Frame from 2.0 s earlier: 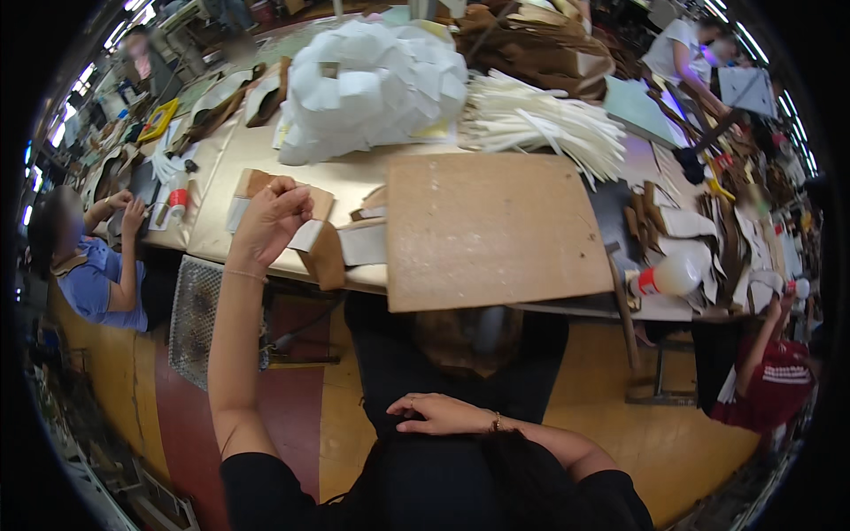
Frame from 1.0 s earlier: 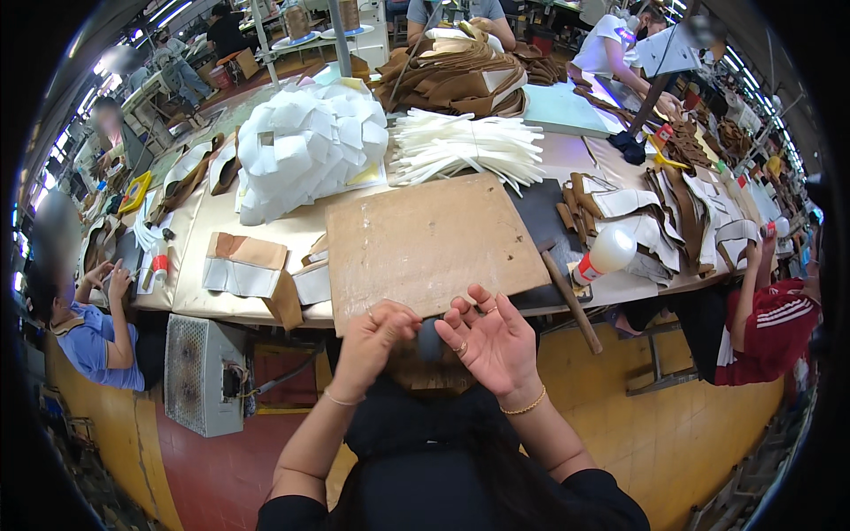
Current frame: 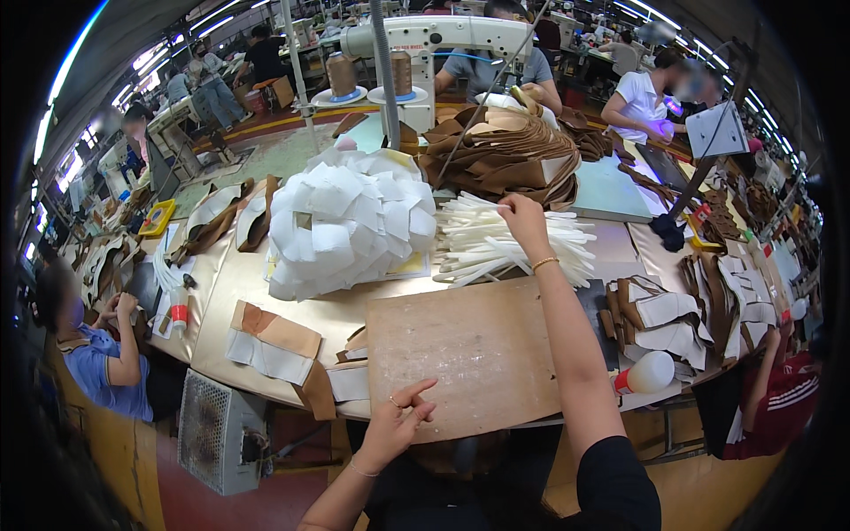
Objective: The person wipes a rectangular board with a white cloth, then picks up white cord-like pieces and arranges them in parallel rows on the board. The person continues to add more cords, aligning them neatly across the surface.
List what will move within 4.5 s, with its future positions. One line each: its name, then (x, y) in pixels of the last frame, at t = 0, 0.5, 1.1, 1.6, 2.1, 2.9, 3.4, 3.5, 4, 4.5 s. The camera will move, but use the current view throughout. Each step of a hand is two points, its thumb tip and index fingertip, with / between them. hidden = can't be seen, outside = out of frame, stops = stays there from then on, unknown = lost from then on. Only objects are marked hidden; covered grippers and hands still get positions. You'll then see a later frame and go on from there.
white cord strip: (511, 212) (461, 253) (502, 379) (471, 385) (475, 383) (475, 399) (471, 417) (469, 421) (468, 437) (474, 445)
left hand: (433, 407)/(434, 381) (421, 350)/(389, 303) (409, 416)/(414, 406) (375, 406)/(366, 391) (361, 406)/(349, 388) (335, 414)/(323, 397) (326, 431)/(313, 416) (323, 433)/(310, 418) (313, 435)/(301, 419) (311, 442)/(298, 426)
right hand: (499, 207)/(504, 203) (469, 257)/(470, 245) (597, 331)/(584, 321) (607, 345)/(600, 328) (586, 360)/(592, 329) (576, 386)/(593, 337) (569, 404)/(588, 352) (566, 410)/(586, 358) (565, 435)/(593, 385) (572, 445)/(586, 414)

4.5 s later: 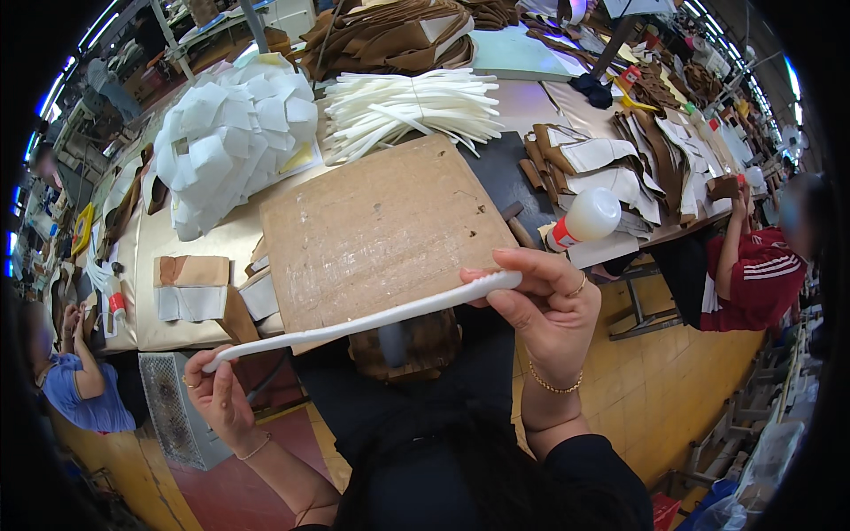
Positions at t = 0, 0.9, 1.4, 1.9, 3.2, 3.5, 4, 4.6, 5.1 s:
white cord strip: (368, 321) (286, 308) (230, 403) (235, 416) (401, 300) stops
left hand: (221, 369)/(205, 354) (221, 343)/(218, 330) (173, 359)/(171, 347) (178, 354)/(175, 340) (304, 334)/(302, 332) (304, 334)/(302, 333) (309, 336)/(307, 337) (301, 331)/(292, 329) (308, 279)/(295, 268)
right hand: (487, 297)/(495, 249) (460, 239)/(459, 205) (333, 436)/(304, 435) (341, 472)/(313, 475) (506, 250)/(501, 243) (496, 252)/(500, 248) (494, 257)/(498, 252) (496, 245)/(501, 237) (407, 131)/(410, 119)

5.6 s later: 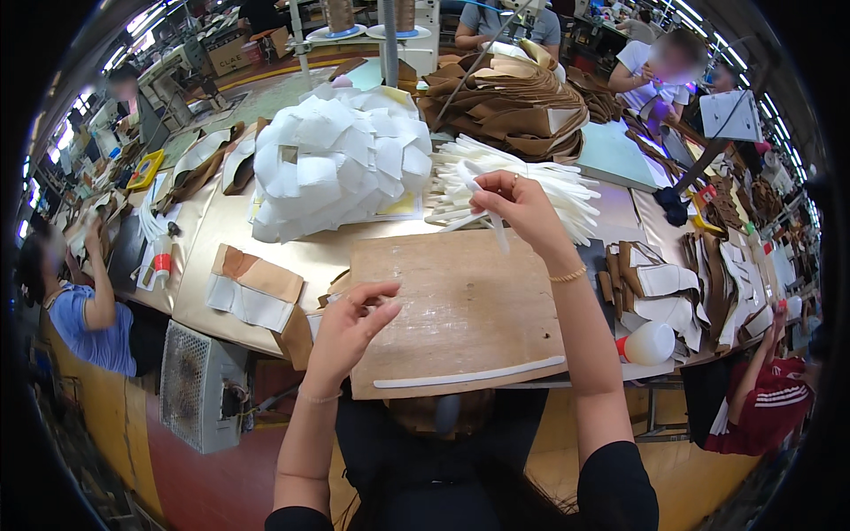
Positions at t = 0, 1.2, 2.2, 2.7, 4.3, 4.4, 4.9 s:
white cord strip: (485, 206) (470, 361) stops
white cord strip: hidden hidden hidden hidden (516, 159) (528, 155) (543, 156)
white cord strip: hidden hidden hidden hidden (511, 156) (527, 162) (548, 163)
left hand: (398, 310)/(400, 291) (372, 363)/(373, 357) (383, 371)/(378, 366) (377, 368)/(372, 365) (387, 320)/(383, 308) (468, 263)/(467, 236) (512, 200)/(516, 178)
right hand: (477, 199)/(472, 189) (556, 341)/(553, 339) (560, 347)/(562, 344) (559, 345)/(561, 343) (504, 160)/(512, 158) (519, 158)/(525, 157) (534, 157)/(532, 152)

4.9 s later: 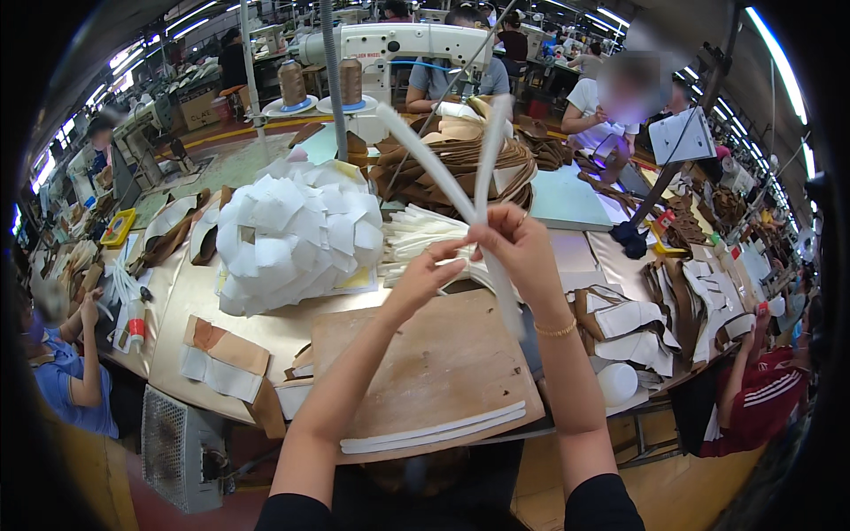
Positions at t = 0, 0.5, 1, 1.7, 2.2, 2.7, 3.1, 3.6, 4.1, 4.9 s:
white cord strip: (478, 226) (376, 335) (410, 404) (399, 434) (426, 414) stops
white cord strip: (483, 232) (338, 340) (383, 412) (273, 443) (318, 407) (326, 412) (326, 411) (325, 412) (328, 414) (337, 417)
left hand: (456, 267)/(460, 243) (351, 314)/(382, 307) (422, 426)/(413, 422) (293, 454)/(291, 451) (336, 427)/(334, 428) (340, 432)/(335, 431) stops
right hand: (468, 229)/(468, 222) (424, 367)/(424, 356) (424, 405)/(409, 389) (508, 397)/(509, 393) (521, 384)/(521, 382) (516, 389)/(519, 387) (514, 388)/(519, 384) (515, 388)/(522, 386) stops

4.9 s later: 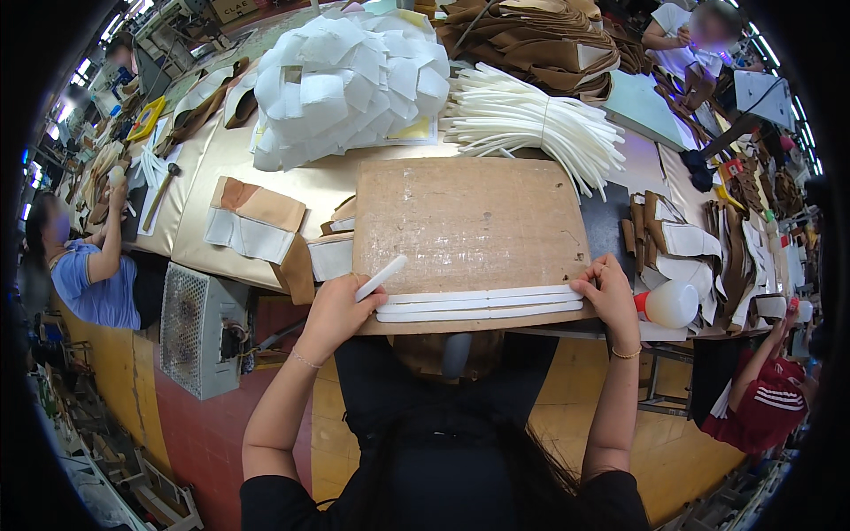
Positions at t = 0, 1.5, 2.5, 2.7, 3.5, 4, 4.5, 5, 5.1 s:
white cord strip: (376, 281) (488, 275) (486, 279) (483, 280) (480, 285) (484, 285) (492, 283) stops
left hand: (382, 298)/(376, 294) (380, 272)/(380, 269) (374, 281)/(371, 281) (375, 283)/(371, 284) (381, 286)/(376, 282) (383, 292)/(377, 286) (482, 193)/(484, 165) (527, 153)/(520, 115) (533, 154)/(523, 115)
right hand: (575, 285)/(585, 283) (570, 269)/(571, 273) (567, 274)/(575, 273) (564, 276)/(573, 275) (572, 277)/(584, 274) (572, 274)/(583, 265) (524, 113)/(521, 92) (522, 100)/(530, 86) (528, 95)/(535, 83)

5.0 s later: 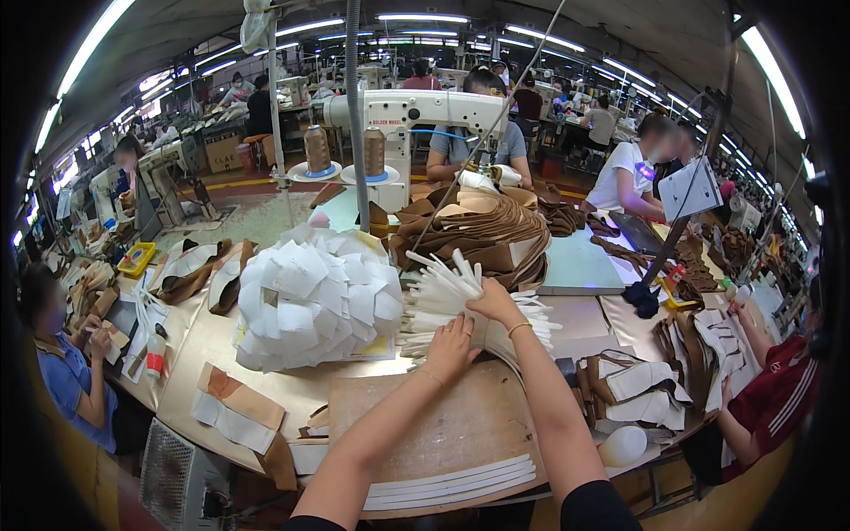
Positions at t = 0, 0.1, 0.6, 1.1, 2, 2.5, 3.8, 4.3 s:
handful of white cord strips: (471, 292) (479, 284) (478, 266) (543, 222) (396, 386) (287, 470) (322, 478) (325, 482)
white cord strip: hidden hidden hidden hidden hidden (390, 481) (435, 465) (437, 466)
left hand: (477, 352)/(468, 319) (482, 352)/(470, 318) (488, 352)/(488, 318) (484, 357)/(485, 329) (415, 363)/(441, 362) (325, 446)/(345, 428) (348, 469)/(344, 468) (356, 470)/(344, 474)
right hand: (468, 304)/(475, 288) (473, 299)/(479, 284) (471, 269)/(474, 278) (550, 190)/(538, 206) (401, 396)/(392, 394) (432, 465)/(426, 451) (522, 442)/(525, 439) (526, 443)/(529, 440)

